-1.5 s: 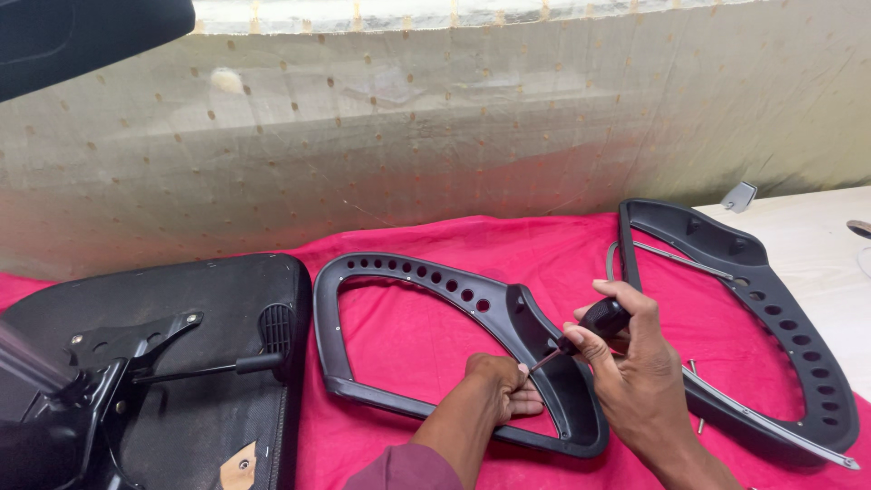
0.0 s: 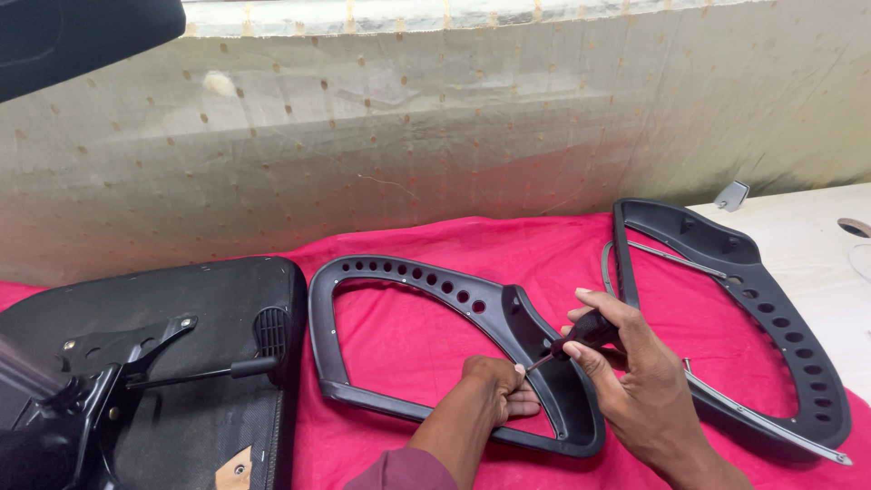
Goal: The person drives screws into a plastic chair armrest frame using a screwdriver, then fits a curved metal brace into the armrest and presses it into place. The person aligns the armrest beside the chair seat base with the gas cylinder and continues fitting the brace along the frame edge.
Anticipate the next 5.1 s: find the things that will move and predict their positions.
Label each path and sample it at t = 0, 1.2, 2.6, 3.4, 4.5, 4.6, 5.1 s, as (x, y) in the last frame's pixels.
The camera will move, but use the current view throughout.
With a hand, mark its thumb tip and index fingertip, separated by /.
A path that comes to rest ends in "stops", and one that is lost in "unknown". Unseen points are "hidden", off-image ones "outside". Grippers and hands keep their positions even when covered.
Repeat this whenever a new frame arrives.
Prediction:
black-handled screwdriver: (572, 340) (557, 326) (554, 331) (553, 315) (562, 321) stops
right hand: (573, 349)/(585, 291) (566, 314)/(570, 268) (560, 310)/(565, 279) (561, 302)/(560, 255) (564, 311)/(566, 264) (561, 308)/(568, 268) (563, 311)/(568, 271)

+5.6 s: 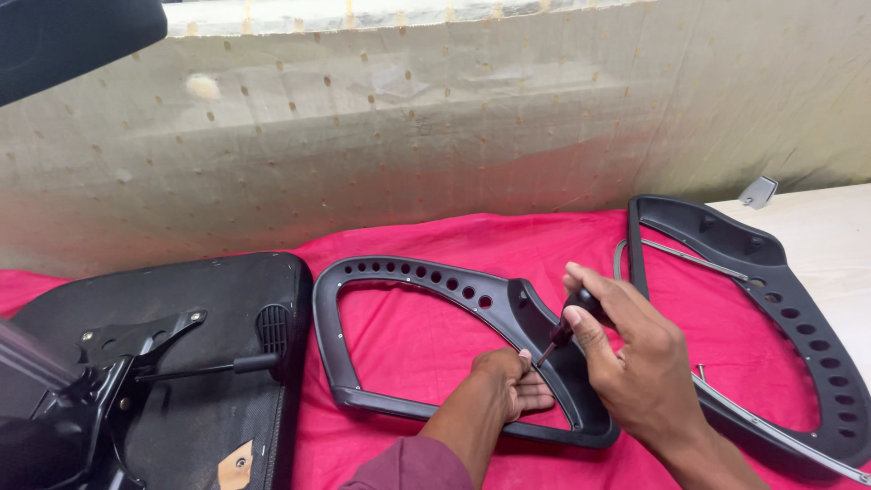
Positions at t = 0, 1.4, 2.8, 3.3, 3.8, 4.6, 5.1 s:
black-handled screwdriver: (563, 331) (569, 331) (655, 368) (657, 424) (649, 439) (622, 460) (580, 467)
black plastic armrest frame with holes: (474, 302) (475, 301) (479, 304) (483, 303) (478, 306) (524, 343) (500, 340)
left hand: (525, 352)/(540, 367) (525, 351)/(539, 365) (544, 367)/(554, 381) (493, 377)/(477, 388) (428, 399)/(335, 416) (420, 407)/(382, 382) (364, 387)/(312, 341)
right hand: (572, 313)/(574, 272) (564, 306)/(584, 261) (672, 317)/(703, 291) (607, 364)/(636, 348) (583, 389)/(605, 391) (560, 392)/(570, 411) (536, 389)/(535, 396)

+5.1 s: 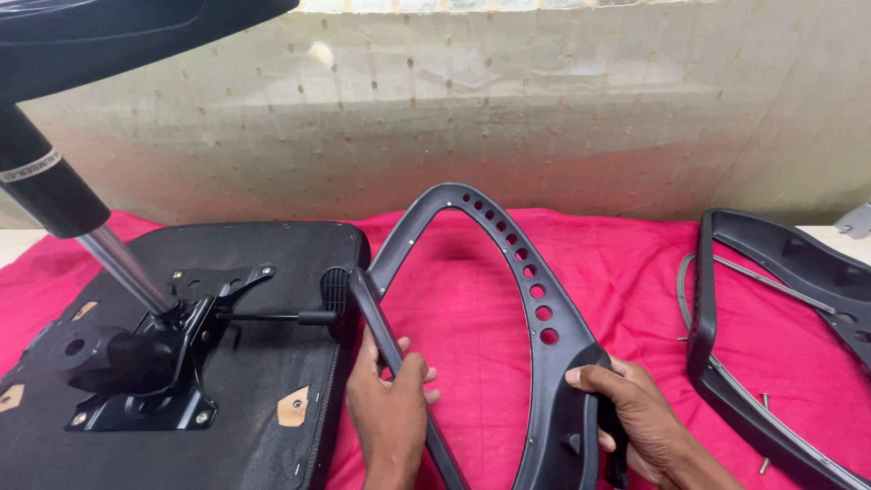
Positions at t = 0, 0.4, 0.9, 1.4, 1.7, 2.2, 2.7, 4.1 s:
black-handled screwdriver: (616, 456) (592, 424) (508, 484) outside outside outside outside outside
black plastic armrest frame with holes: (547, 324) (522, 316) (444, 313) (384, 384) (351, 421) (248, 439) (136, 357) (12, 319)
left hand: (415, 350)/(369, 305) (387, 311)/(343, 260) (412, 380)/(404, 282) outside/(186, 339) outside/(102, 389) outside outside (51, 383)/(36, 360)
right hand: (578, 376)/(575, 384) (563, 364)/(552, 370) (476, 376)/(451, 390) (377, 445)/(378, 456) outside/(322, 487) outside outside/(18, 461) (95, 483)/(124, 480)

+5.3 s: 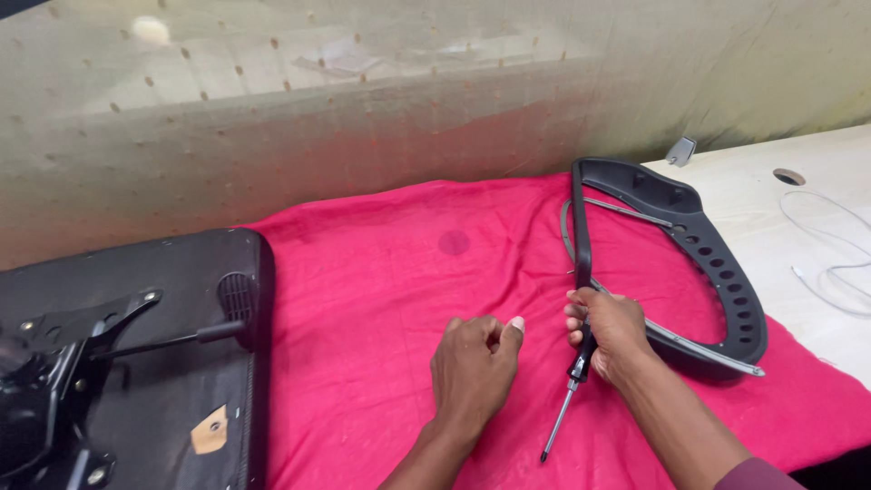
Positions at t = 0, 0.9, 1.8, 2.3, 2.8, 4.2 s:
black-handled screwdriver: (578, 370) (659, 336) (696, 346) (648, 334) (674, 336) (670, 330)
black plastic armrest frame with holes: (694, 245) (696, 219) (591, 220) (555, 220) (559, 239) (559, 236)
curved silver metal brace: (651, 327) (569, 213) (594, 269) (553, 265) (550, 297) (609, 232)
left hand: (518, 323)/(499, 353) (602, 251)/(589, 264) (511, 280)/(505, 299) (494, 283)/(481, 303) (453, 242)/(464, 269) (506, 292)/(452, 301)
right hand: (572, 291)/(574, 295) (603, 275)/(604, 289) (620, 282)/(626, 297) (575, 280)/(581, 283) (598, 305)/(590, 290) (612, 238)/(600, 244)

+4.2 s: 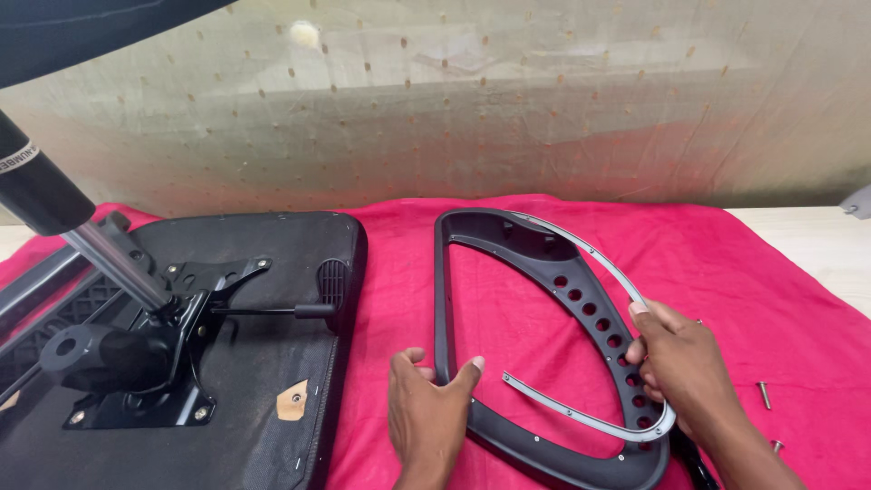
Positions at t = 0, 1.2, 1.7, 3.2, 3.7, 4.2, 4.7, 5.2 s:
black plastic armrest frame with holes: (566, 289) (573, 284) (579, 285) (580, 294) (524, 278) stops
curved silver metal brace: (634, 297) (707, 281) (711, 289) (556, 363) stops
left hand: (479, 355)/(417, 353) (469, 350)/(454, 357) (472, 352)/(460, 360) (450, 362)/(453, 361) (405, 359)/(412, 360) (403, 357)/(408, 347) (386, 338)/(402, 371) (402, 392)/(408, 383)
right hand: (637, 304)/(625, 305) (714, 287)/(698, 284) (719, 305)/(702, 301) (616, 330)/(657, 315) (559, 318)/(561, 334) (617, 384)/(589, 396) (579, 386)/(579, 403) (598, 371)/(586, 382)

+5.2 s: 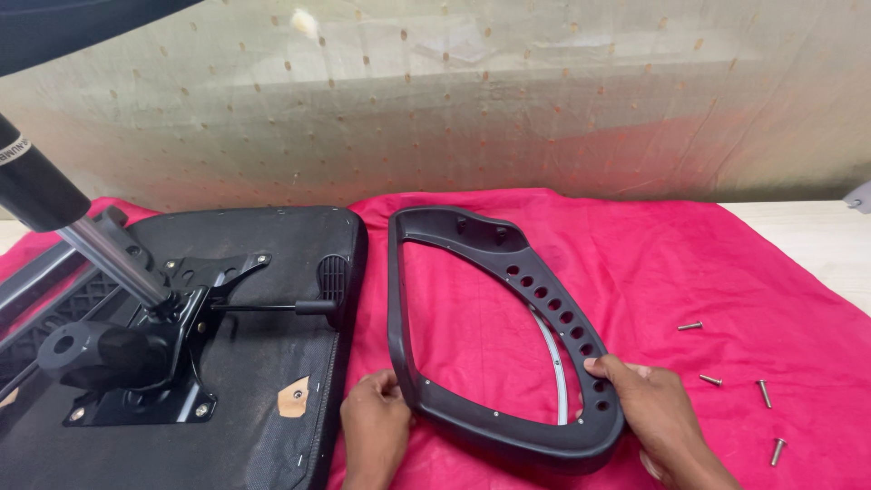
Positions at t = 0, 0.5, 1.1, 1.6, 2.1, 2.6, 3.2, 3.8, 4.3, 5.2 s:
black plastic armrest frame with holes: (525, 279) (525, 276) (527, 275) (521, 277) (527, 271) (532, 264) (529, 258) stops
curved silver metal brace: (555, 357) (575, 362) (561, 358) (568, 360) (578, 351) (588, 343) (590, 355) (581, 336) (579, 340) (582, 357)
left hand: (401, 388)/(407, 380) (452, 389)/(416, 396) (426, 385)/(419, 396) (421, 399)/(433, 396) (440, 402)/(444, 384) (454, 404)/(457, 380) (393, 372)/(457, 383) (503, 346)/(483, 323) (587, 384)/(580, 397) (584, 397)/(579, 398)
right hand: (596, 366)/(584, 376) (599, 356)/(591, 373) (598, 347)/(596, 366) (594, 357)/(594, 374) (608, 344)/(585, 349) (642, 336)/(604, 335) (631, 343)/(606, 348) (628, 346)/(603, 347) (611, 362)/(581, 364) (605, 368)/(591, 374)

